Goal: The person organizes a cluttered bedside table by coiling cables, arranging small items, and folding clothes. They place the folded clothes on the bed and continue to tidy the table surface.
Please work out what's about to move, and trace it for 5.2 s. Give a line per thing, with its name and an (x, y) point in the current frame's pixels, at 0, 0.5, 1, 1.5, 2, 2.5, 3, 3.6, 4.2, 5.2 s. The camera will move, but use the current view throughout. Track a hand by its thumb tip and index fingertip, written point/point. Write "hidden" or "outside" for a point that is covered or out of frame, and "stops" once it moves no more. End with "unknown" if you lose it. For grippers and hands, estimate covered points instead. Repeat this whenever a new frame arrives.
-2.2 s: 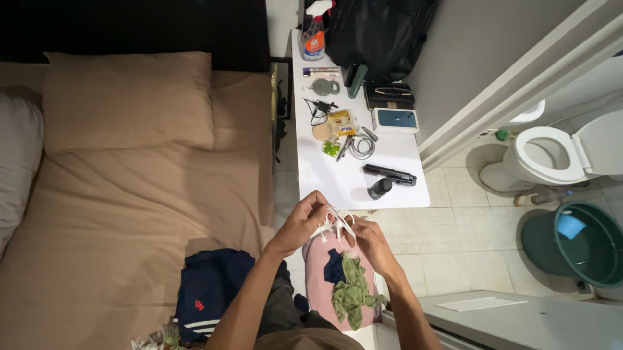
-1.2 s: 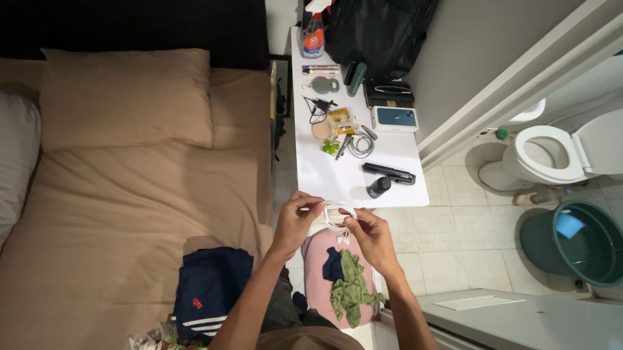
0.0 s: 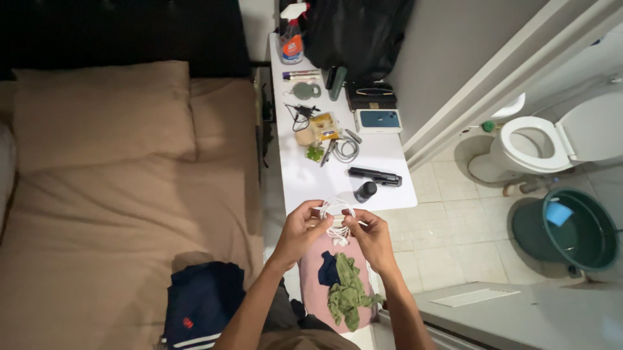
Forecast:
white cable: (337, 218) (356, 188) (346, 153) (366, 156) (370, 154) stops
coiled gray cable: (346, 150) (346, 150) (346, 150) (346, 150) (346, 150) (346, 150) (344, 149) (336, 157) (344, 158) (370, 161)
left hand: (329, 219)/(328, 205) (351, 181)/(349, 172) (339, 143)/(339, 134) (363, 145)/(362, 140) (368, 145)/(366, 138) (358, 146)/(358, 139) (335, 148)/(337, 139) (331, 151)/(329, 139) (337, 146)/(336, 138) (361, 149)/(360, 140)
right hand: (347, 218)/(343, 215) (368, 188)/(366, 184) (356, 149)/(354, 147) (377, 150)/(375, 151) (378, 150)/(379, 151) (379, 149)/(385, 145) (350, 148)/(357, 145) (346, 152)/(347, 153) (355, 150)/(357, 151) (384, 158)/(389, 157)

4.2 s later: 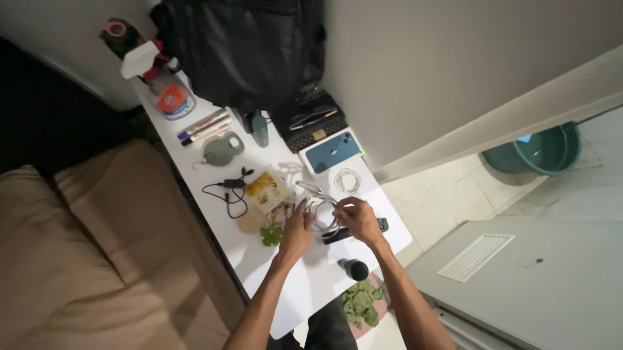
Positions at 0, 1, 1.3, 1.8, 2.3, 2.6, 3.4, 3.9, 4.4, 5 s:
coiled gray cable: (324, 214) (354, 184) stops
black folded selfie stick: (343, 233) (343, 233) (363, 222) stops
small black bottle: (355, 268) (355, 268) (355, 268) (355, 268) (355, 268) (355, 268) (368, 277) (391, 252) (406, 235) (392, 235)
left hand: (311, 213)/(305, 197) (341, 191)/(335, 178) (345, 219)/(338, 207) (342, 239)/(339, 225) (349, 239)/(343, 224) (351, 242)/(341, 223) (362, 290)/(355, 265) (385, 262)/(376, 245) (403, 246)/(393, 230) (323, 246)/(319, 235)
right hand: (337, 212)/(339, 208) (372, 188)/(377, 181) (383, 205)/(383, 196) (378, 225)/(392, 206) (382, 221)/(393, 201) (388, 225)/(402, 203) (365, 293)/(374, 265) (397, 265)/(400, 243) (415, 247)/(416, 224) (364, 229)/(368, 214)

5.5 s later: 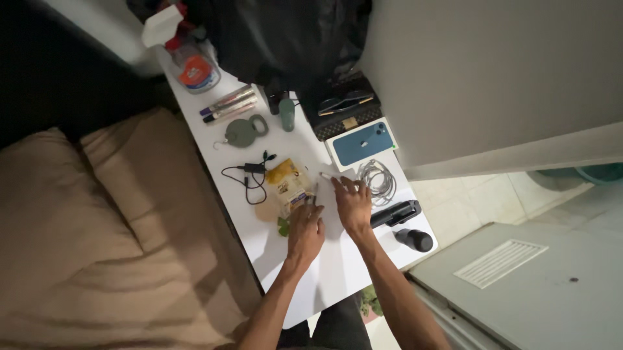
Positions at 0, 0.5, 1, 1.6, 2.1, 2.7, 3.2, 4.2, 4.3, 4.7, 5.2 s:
silver nail clipper: (329, 179) (346, 189) (344, 189) stops
yellow snack packet: (289, 183) (289, 183) (290, 181) (297, 189) (329, 245) (357, 264) (348, 263) (322, 253) stops
clear gray pen: (315, 192) (315, 192) (315, 192) (315, 192) (315, 192) (315, 192) (315, 192) (315, 192) (315, 192) (313, 180) (309, 167)
black and silver pen: (313, 213) (313, 213) (313, 213) (313, 213) (313, 213) (313, 213) (313, 213) (313, 213) (313, 213) (309, 186) (302, 173)
left hand: (319, 219)/(322, 207) (328, 210)/(330, 198) (292, 211)/(286, 209) (284, 198)/(268, 192) (310, 249)/(307, 248) (343, 266)/(328, 254) (332, 262)/(320, 251) (313, 215)/(305, 208) (316, 209)/(308, 209) (313, 197)/(306, 191) (304, 183)/(298, 179)
right hand: (338, 192)/(334, 178) (351, 203)/(351, 192) (323, 194)/(331, 183) (312, 194)/(312, 181) (354, 254)/(350, 240) (374, 281)/(380, 267) (361, 281)/(370, 264) (345, 236)/(354, 225) (343, 230)/(349, 222) (337, 209)/(342, 203) (323, 194)/(327, 185)

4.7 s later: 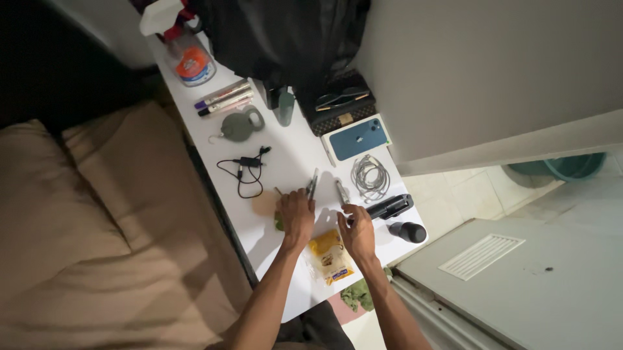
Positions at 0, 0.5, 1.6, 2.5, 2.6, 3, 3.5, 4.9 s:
clear gray pen: (313, 185) (309, 170) (307, 163) (292, 170) (292, 170) (293, 168) (278, 173) (212, 93)
black and silver pen: (309, 191) (302, 175) (297, 162) (280, 165) (280, 165) (280, 165) (280, 165) (273, 147)
left hand: (313, 201)/(306, 196) (305, 187)/(298, 183) (293, 172)/(289, 161) (282, 191)/(278, 178) (277, 186)/(274, 171) (266, 174)/(267, 162) (280, 188)/(282, 181) (203, 100)/(207, 94)
right hand: (339, 214)/(344, 208) (323, 199)/(328, 189) (311, 184)/(315, 172) (300, 207)/(308, 196) (297, 199)/(305, 189) (298, 192)/(300, 187) (277, 205)/(278, 198) (262, 158)/(266, 149)

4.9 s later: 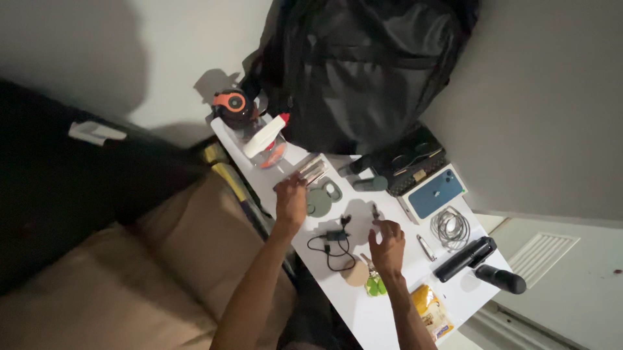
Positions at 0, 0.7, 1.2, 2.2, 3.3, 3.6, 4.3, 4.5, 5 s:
clear gray pen: (311, 178) (313, 182) (315, 182) (299, 188) stops
black and silver pen: (377, 216) (379, 218) (380, 221) (373, 219) (305, 187) (305, 185) (309, 187) (309, 186) (296, 193)
left hand: (302, 186)/(303, 178) (304, 195)/(306, 182) (302, 196)/(302, 187) (366, 253)/(362, 240) (285, 199)/(284, 194) (284, 200)/(285, 191) (288, 199)/(286, 194) (289, 206)/(287, 194) (310, 232)/(305, 221)
right hand: (372, 231)/(375, 222) (378, 228)/(383, 218) (384, 230)/(386, 225) (376, 239)/(373, 234) (299, 227)/(309, 203) (299, 232)/(307, 206) (299, 233)/(306, 206) (301, 233)/(308, 206) (348, 239)/(355, 223)

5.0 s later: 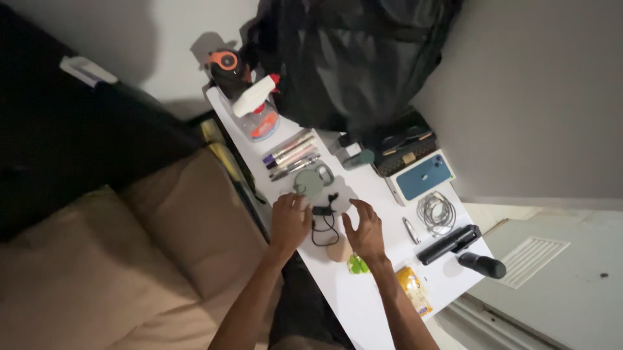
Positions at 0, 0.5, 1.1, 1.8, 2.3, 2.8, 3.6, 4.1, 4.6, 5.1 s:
black charger with cord: (323, 212) (328, 223) (335, 224) (354, 247) (358, 258) (377, 258) (468, 322) outside (515, 333) (497, 329)
left hand: (308, 207)/(304, 196) (322, 227)/(322, 213) (334, 229)/(327, 218) (353, 249)/(347, 241) (355, 260)/(348, 249) (382, 265)/(378, 258) (439, 305)/(433, 281) (452, 323)/(443, 301) (452, 329)/(457, 323) (453, 326)/(450, 320)
right hand: (345, 216)/(352, 201) (335, 243)/(339, 238) (380, 249)/(381, 243) (420, 262)/(418, 260) (456, 262)/(453, 262) (424, 275)/(418, 268) (460, 327)/(468, 292) (462, 324)/(471, 305) (482, 314)/(493, 293) (486, 309)/(481, 291)

